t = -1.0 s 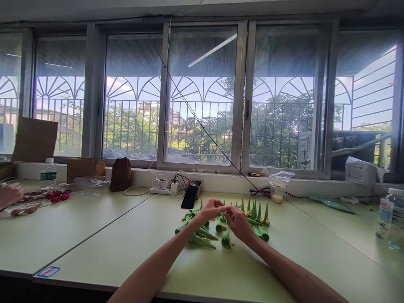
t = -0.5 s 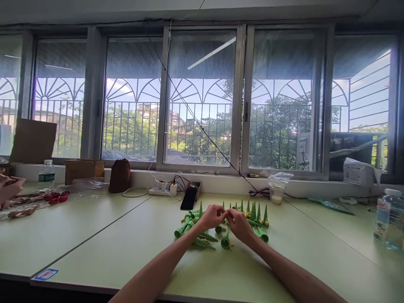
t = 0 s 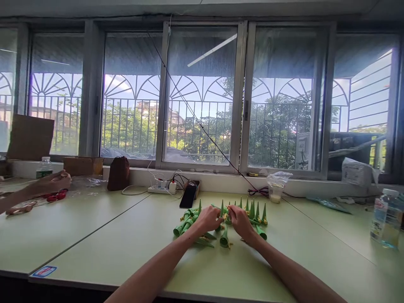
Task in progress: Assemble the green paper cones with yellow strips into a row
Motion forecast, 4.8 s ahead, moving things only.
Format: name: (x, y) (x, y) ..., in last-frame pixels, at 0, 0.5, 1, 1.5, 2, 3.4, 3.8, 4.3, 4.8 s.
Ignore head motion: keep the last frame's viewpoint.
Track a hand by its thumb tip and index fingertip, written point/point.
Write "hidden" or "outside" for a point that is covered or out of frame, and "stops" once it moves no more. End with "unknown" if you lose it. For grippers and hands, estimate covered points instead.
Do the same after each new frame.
green paper cone: (218, 227) (220, 223) (221, 220) (218, 205) (219, 205) (221, 206) (221, 206) stops
small yellow paper strip: (225, 216) (228, 208) stops
left hand: (223, 218)/(219, 220) (221, 222)/(223, 226) (224, 222)/(224, 221) (223, 205)/(224, 201) (224, 207)/(225, 201) (226, 209)/(228, 203) (227, 209)/(228, 203) (227, 211)/(229, 205) (228, 212)/(230, 208)
right hand: (229, 209)/(226, 214) (229, 209)/(225, 206) (230, 208)/(228, 209) (232, 205)/(229, 207) (232, 205)/(228, 206) (230, 207)/(226, 208) (230, 207)/(227, 208) (230, 207)/(228, 212) (229, 206)/(231, 216)

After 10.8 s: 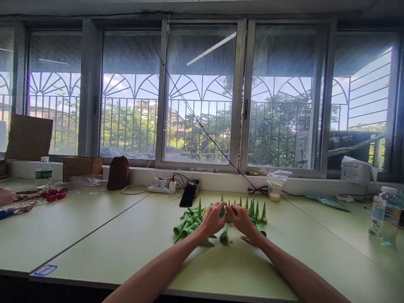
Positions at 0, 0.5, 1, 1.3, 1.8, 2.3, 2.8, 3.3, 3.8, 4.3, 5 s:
left hand: (227, 213)/(229, 206) (227, 213)/(229, 206) (226, 213)/(229, 207) (227, 213)/(229, 206) (225, 214)/(229, 206) (225, 214)/(229, 206) (226, 215)/(229, 208) (225, 216)/(230, 209) (225, 217)/(230, 212) stops

